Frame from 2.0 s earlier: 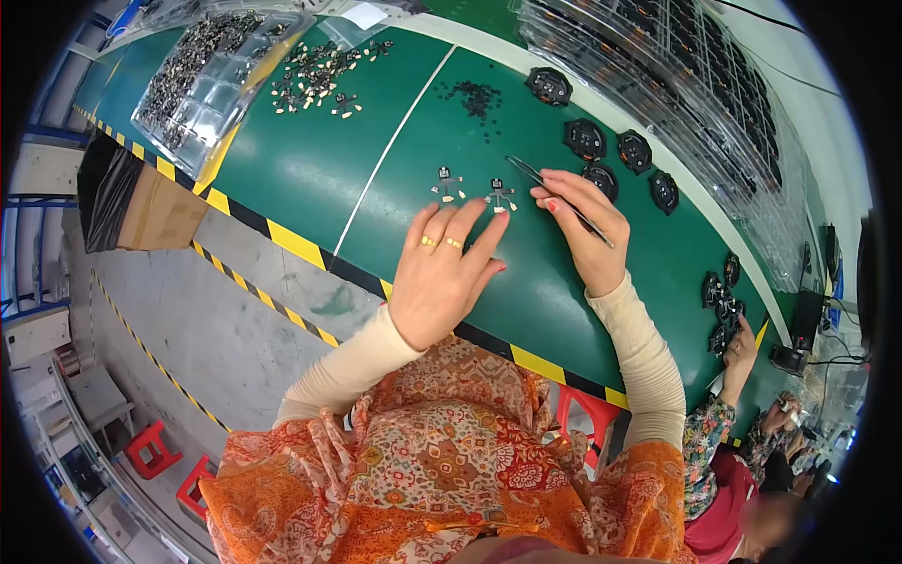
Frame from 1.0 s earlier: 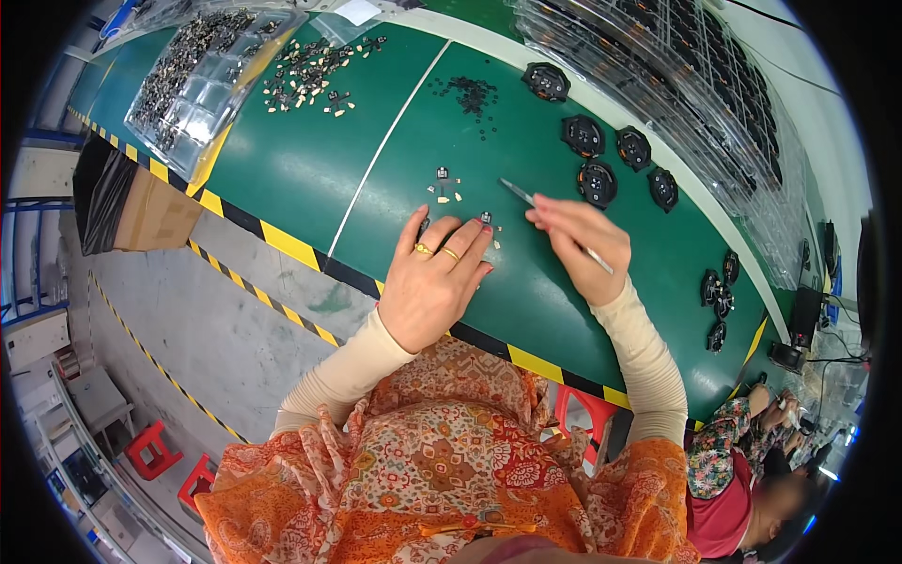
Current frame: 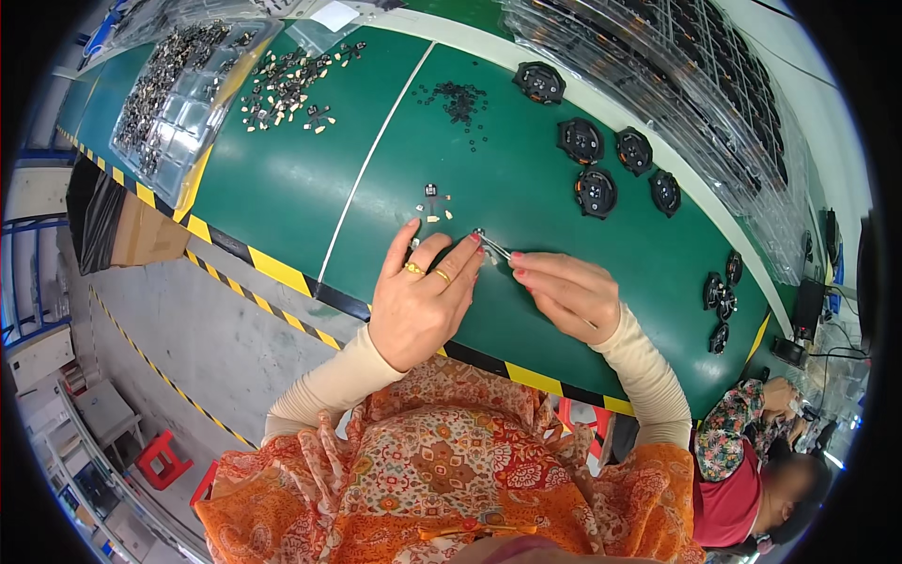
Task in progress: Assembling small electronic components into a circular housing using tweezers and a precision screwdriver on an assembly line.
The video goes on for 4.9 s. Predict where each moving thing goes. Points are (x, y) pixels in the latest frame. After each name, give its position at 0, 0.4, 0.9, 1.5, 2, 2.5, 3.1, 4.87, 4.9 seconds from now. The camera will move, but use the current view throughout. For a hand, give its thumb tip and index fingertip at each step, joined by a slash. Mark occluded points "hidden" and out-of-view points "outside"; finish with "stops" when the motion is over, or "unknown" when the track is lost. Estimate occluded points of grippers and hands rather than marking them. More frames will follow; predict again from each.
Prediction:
metal tweezers: (513, 259) (517, 257) (555, 208) (497, 218) (480, 232) (488, 228) (502, 211) (492, 294) (491, 294)
small branched flex cable: (433, 202) (433, 202) (433, 202) (448, 215) stops
left hand: (462, 278)/(477, 253) (455, 280)/(475, 256) (448, 263)/(462, 232) (439, 254)/(448, 224) (435, 257)/(445, 227) (428, 255)/(445, 229) (428, 255)/(445, 227) (443, 305)/(455, 291) (444, 305)/(455, 292)
right hand: (537, 286)/(522, 270) (539, 283)/(525, 267) (549, 215)/(535, 197) (522, 245)/(499, 228) (508, 265)/(487, 249) (517, 253)/(495, 240) (531, 228)/(512, 215) (516, 325)/(495, 314) (516, 324)/(496, 313)

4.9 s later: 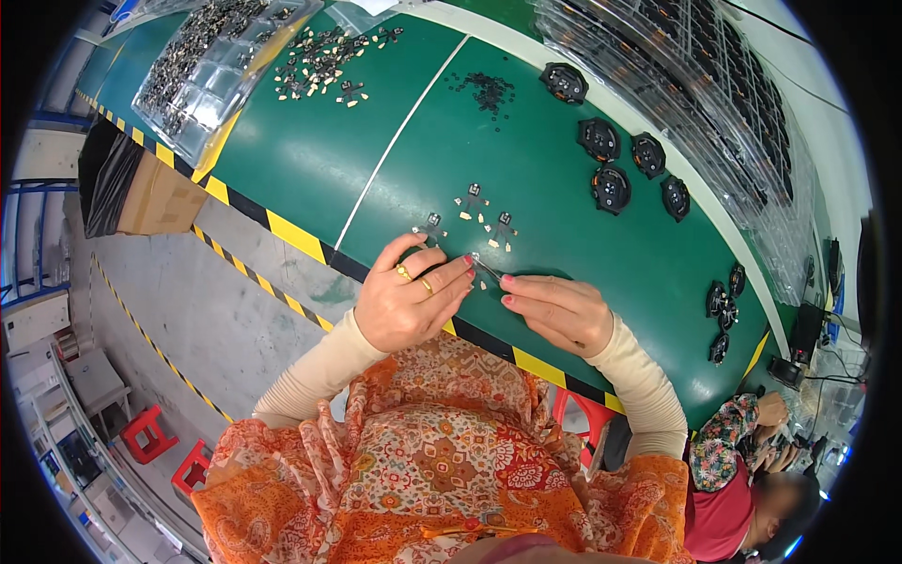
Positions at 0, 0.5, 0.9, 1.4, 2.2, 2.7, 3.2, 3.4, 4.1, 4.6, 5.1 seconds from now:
metal tweezers: (505, 279) (509, 278) (510, 279) (509, 278) (510, 278) (511, 276) (512, 281) (513, 280) (568, 191) (552, 171) (489, 239)
small branched flex cable: (430, 230) (430, 230) (430, 230) (430, 230) (430, 230) (430, 230) (430, 230) (430, 230) (434, 224) (451, 226) (450, 228)
left hand: (456, 287)/(469, 273) (458, 289)/(468, 276) (458, 289)/(467, 275) (458, 288)/(468, 277) (457, 287)/(467, 278) (456, 285)/(468, 276) (457, 287)/(467, 273) (455, 285)/(466, 275) (432, 267)/(441, 248) (439, 259)/(451, 238) (437, 260)/(448, 240)
right hand: (526, 312)/(509, 297) (531, 308)/(516, 294) (530, 308)/(516, 290) (529, 311)/(511, 300) (534, 305)/(517, 293) (532, 301)/(517, 286) (532, 306)/(516, 291) (532, 303)/(518, 289) (561, 198)/(550, 174) (545, 171)/(533, 151) (514, 273)/(494, 255)

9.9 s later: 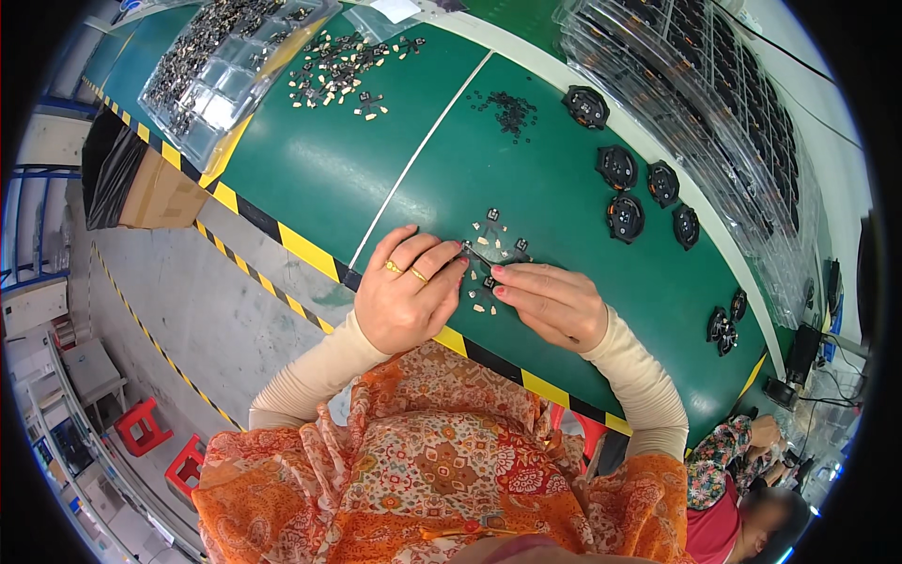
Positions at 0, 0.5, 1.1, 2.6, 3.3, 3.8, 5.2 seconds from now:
metal tweezers: (499, 268) (501, 268) (504, 267) (529, 278) (551, 269) (669, 276) (620, 306)
small branched flex cable: (520, 250) (520, 250) (520, 250) (520, 250) (528, 249) (651, 231) (570, 312)
round black watch housing: (624, 217) (624, 217) (624, 217) (624, 217) (624, 217) (605, 249) (561, 311)
left hand: (446, 280)/(462, 263) (446, 281)/(463, 264) (446, 278)/(465, 262) (442, 274)/(462, 260) (498, 272)/(519, 255) (583, 279)/(611, 258) (532, 333)/(548, 327)
right hand: (518, 303)/(500, 287) (520, 300)/(503, 285) (521, 296)/(503, 281) (532, 293)/(520, 279) (564, 302)/(552, 291) (670, 275)/(669, 259) (618, 298)/(629, 299)

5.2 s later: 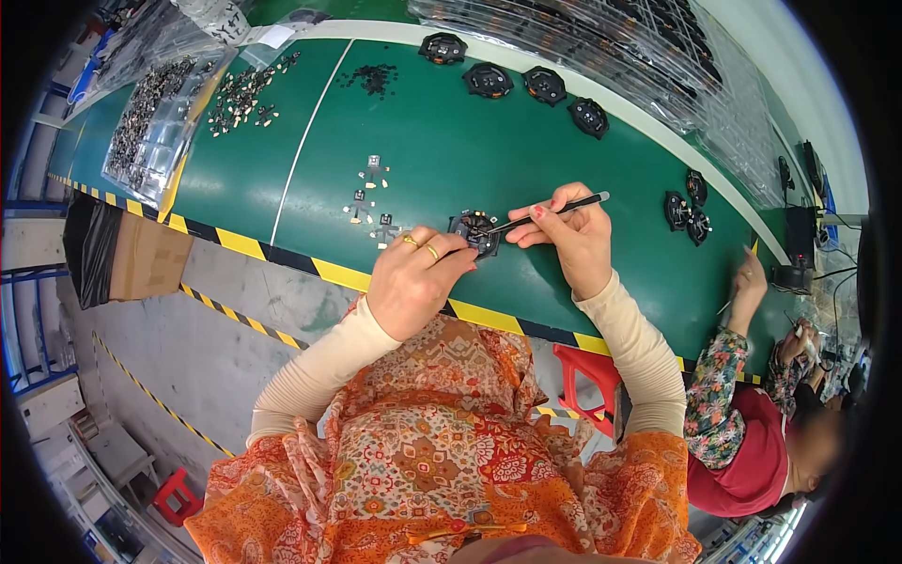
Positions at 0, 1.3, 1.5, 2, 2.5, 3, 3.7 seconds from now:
metal tweezers: (543, 214) (485, 231) (564, 206) (722, 236) (574, 102) (488, 102) (435, 251)
small branched flex cable: (476, 227) hidden hidden hidden (715, 239) stops
round black watch housing: (475, 234) (477, 233) (541, 205) (707, 235) stops
round black watch housing: (443, 49) (443, 49) (443, 49) (443, 49) (447, 54) (492, 190) (501, 192)
round black watch housing: (488, 80) (488, 80) (488, 80) (488, 80) (488, 84) (537, 237) (544, 249)
round black watch housing: (544, 85) (544, 85) (544, 85) (544, 85) (544, 85) (514, 69) (513, 73)
round black watch housing: (588, 117) (588, 117) (588, 117) (588, 117) (595, 120) (566, 115) (521, 109)
left hand: (462, 269)/(471, 256) (456, 268)/(470, 256) (455, 278)/(467, 262) (450, 274)/(464, 262) (482, 104)/(472, 57) (503, 277)/(522, 231) (394, 262)/(396, 244)
right hand: (537, 206)/(550, 204) (493, 230)/(492, 203) (557, 209)/(563, 193) (704, 237)/(715, 236) (567, 113)/(573, 95) (490, 116)/(490, 96) (469, 294)/(440, 271)

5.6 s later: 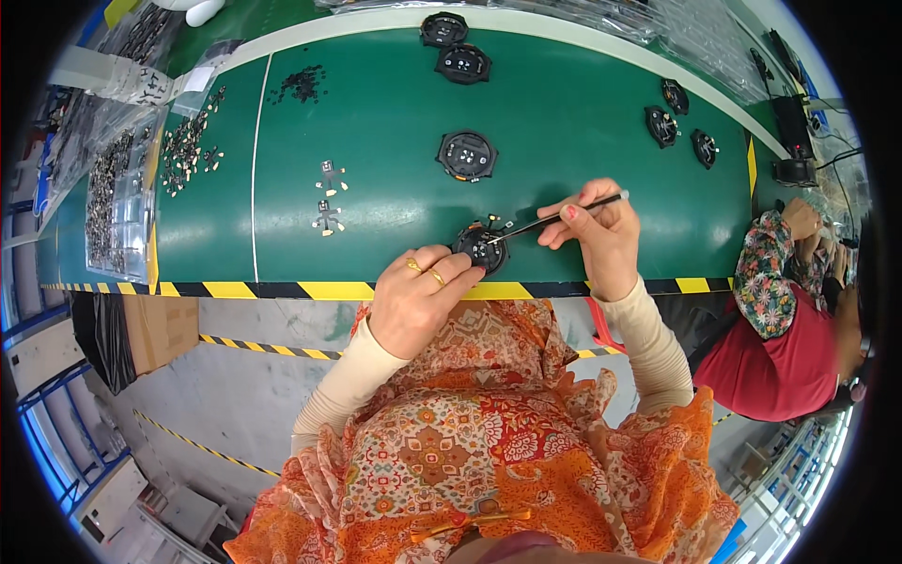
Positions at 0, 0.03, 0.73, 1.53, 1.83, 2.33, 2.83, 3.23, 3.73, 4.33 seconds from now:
metal tweezers: (555, 217) (554, 218) (547, 217) (507, 295) (530, 209) (556, 77) (470, 239) (417, 217) (545, 167) (536, 177)
small branched flex cable: (328, 176) (328, 176) (328, 176) (328, 176) (328, 176) (328, 176) (372, 206) (375, 206) (472, 130) (459, 181)
small branched flex cable: (492, 233) (492, 234) (485, 244) (488, 240) (626, 161) (639, 145) stops
round black watch housing: (467, 155) (467, 155) (467, 155) (467, 155) (467, 155) (465, 178) (459, 181) (459, 181) (464, 180) (465, 222)
round black watch housing: (481, 248) (480, 249) (481, 251) (481, 251) (617, 161) (633, 147) stops
round black watch housing: (444, 30) (444, 30) (444, 30) (444, 30) (444, 30) (426, 45) (421, 79) stops
round black watch housing: (462, 63) (462, 63) (462, 63) (462, 63) (462, 63) (453, 76) (453, 123) stops
left hand: (456, 291)/(475, 267) (455, 291)/(474, 268) (450, 291)/(474, 271) (447, 294)/(475, 276) (444, 290)/(476, 275) (469, 247)/(467, 194) (391, 236)/(382, 208) (383, 236)/(383, 213) (475, 223)/(480, 190) (467, 264)/(468, 229)
right hand: (567, 204)/(576, 195) (566, 202)/(576, 194) (552, 198)/(566, 195) (522, 282)/(488, 256) (628, 199)/(616, 167) (452, 74)/(444, 51) (461, 273)/(450, 237) (467, 251)/(430, 238) (547, 176)/(532, 162) (541, 165)/(541, 152)

